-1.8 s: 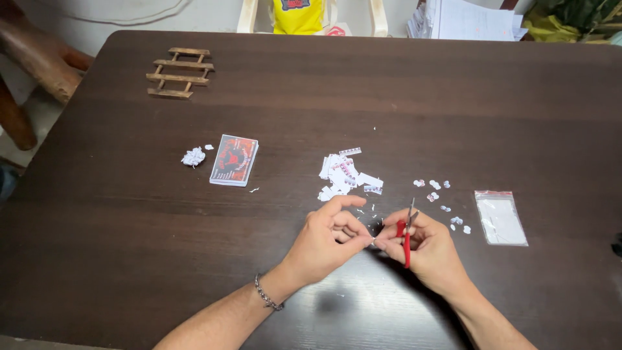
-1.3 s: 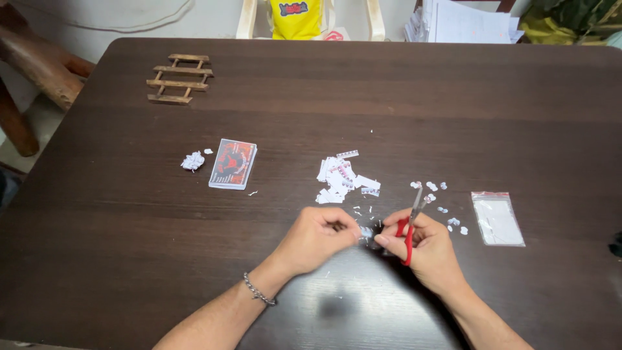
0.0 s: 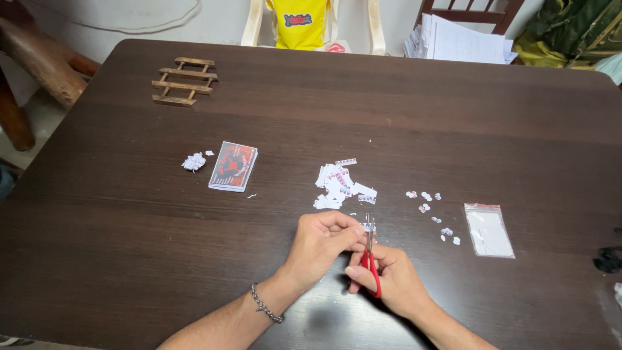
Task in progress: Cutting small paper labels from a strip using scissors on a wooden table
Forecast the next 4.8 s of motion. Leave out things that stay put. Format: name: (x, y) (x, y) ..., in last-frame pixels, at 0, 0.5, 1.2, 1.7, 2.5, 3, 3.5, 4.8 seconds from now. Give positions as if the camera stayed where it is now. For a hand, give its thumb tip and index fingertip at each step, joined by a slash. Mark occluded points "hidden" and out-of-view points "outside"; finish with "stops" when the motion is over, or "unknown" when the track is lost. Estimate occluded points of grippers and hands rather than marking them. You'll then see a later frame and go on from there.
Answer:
small printed paper label: (367, 227) (365, 227) (361, 235) (359, 237) (352, 222) (356, 230) stops
left hand: (364, 229)/(360, 238) (358, 227)/(360, 234) (357, 235)/(355, 239) (354, 236)/(354, 238) (348, 223)/(353, 218) (354, 229)/(350, 214) stops
right hand: (346, 269)/(358, 282) (346, 274)/(357, 280) (345, 277)/(356, 282) (345, 280)/(361, 289) (357, 280)/(354, 273) (345, 279)/(358, 281) (345, 276)/(357, 283) (347, 270)/(367, 284)

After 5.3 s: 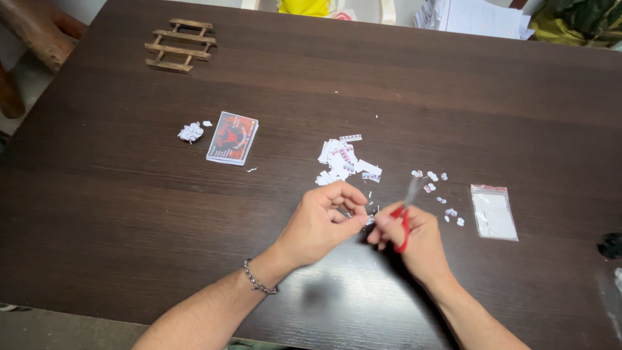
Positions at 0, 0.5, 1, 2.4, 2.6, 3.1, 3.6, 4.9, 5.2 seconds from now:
red-handled scissors: (403, 212) (377, 232) (372, 238) (375, 234) (381, 231) (373, 240) (374, 238) (376, 233) (412, 213)
small printed paper label: (369, 220) (360, 212) (364, 216) (365, 204) (361, 205) (361, 215) (362, 215) (362, 214) (365, 224)
left hand: (364, 219)/(366, 202) (356, 207)/(367, 206) (361, 212)/(351, 196) (364, 212)/(361, 219) (363, 213)/(359, 218) (357, 223)/(357, 227) (356, 223)/(357, 228) (359, 222)/(363, 224) (358, 230)/(360, 232)
right hand: (375, 217)/(375, 221) (354, 248)/(360, 246) (347, 256)/(358, 258) (352, 248)/(370, 260) (360, 248)/(370, 257) (350, 260)/(362, 265) (351, 258)/(363, 265) (351, 250)/(372, 261) (377, 222)/(387, 206)

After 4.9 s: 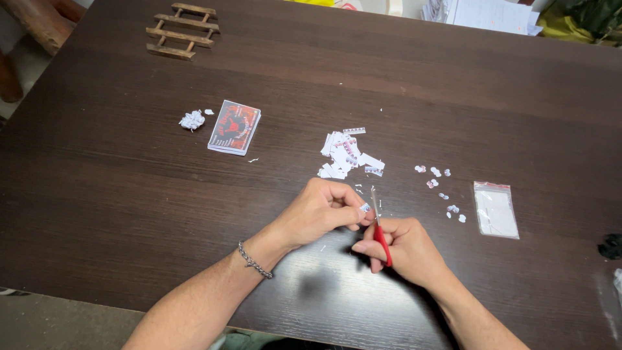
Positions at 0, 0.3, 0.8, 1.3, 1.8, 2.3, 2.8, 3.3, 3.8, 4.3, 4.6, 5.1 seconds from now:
red-handled scissors: (378, 227) (416, 209) (410, 208) (414, 206) (414, 206) (374, 229) (375, 228) (375, 228) (372, 236) stops
left hand: (362, 216)/(366, 218) (361, 225)/(363, 226) (363, 214)/(364, 212) (366, 224)/(369, 222) (369, 216)/(373, 210) (365, 200)/(370, 202) (369, 204)/(368, 213) (370, 205)/(369, 214) (363, 213)/(363, 218) (363, 217)/(362, 217) (364, 212)/(363, 214) (362, 209)/(362, 214)
right hand: (353, 244)/(373, 256) (380, 216)/(390, 201) (377, 220)/(386, 198) (378, 217)/(390, 198) (379, 216)/(391, 199) (351, 250)/(358, 240) (353, 243)/(358, 242) (351, 243)/(363, 251) (349, 254)/(367, 262) (353, 249)/(377, 258) (353, 249)/(377, 259) (351, 251)/(372, 263)

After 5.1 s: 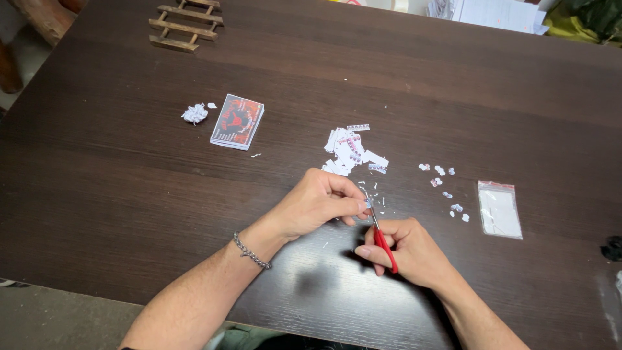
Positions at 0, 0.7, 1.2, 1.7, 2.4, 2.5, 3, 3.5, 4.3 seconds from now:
red-handled scissors: (378, 231) (379, 232) (378, 230) (376, 228) (375, 228) (375, 228) (376, 228) (376, 230) (396, 221)
left hand: (366, 207)/(366, 211) (366, 207)/(366, 212) (366, 207)/(366, 211) (368, 205)/(370, 209) (367, 204)/(369, 210) (366, 206)/(369, 208) (367, 200)/(367, 204) (365, 197)/(365, 202) (362, 191)/(365, 194)
right hand: (354, 249)/(376, 261) (356, 249)/(385, 261) (355, 245)/(374, 256) (355, 241)/(372, 256) (353, 240)/(371, 257) (354, 240)/(374, 258) (353, 241)/(375, 259) (353, 243)/(379, 261) (371, 238)/(385, 252)

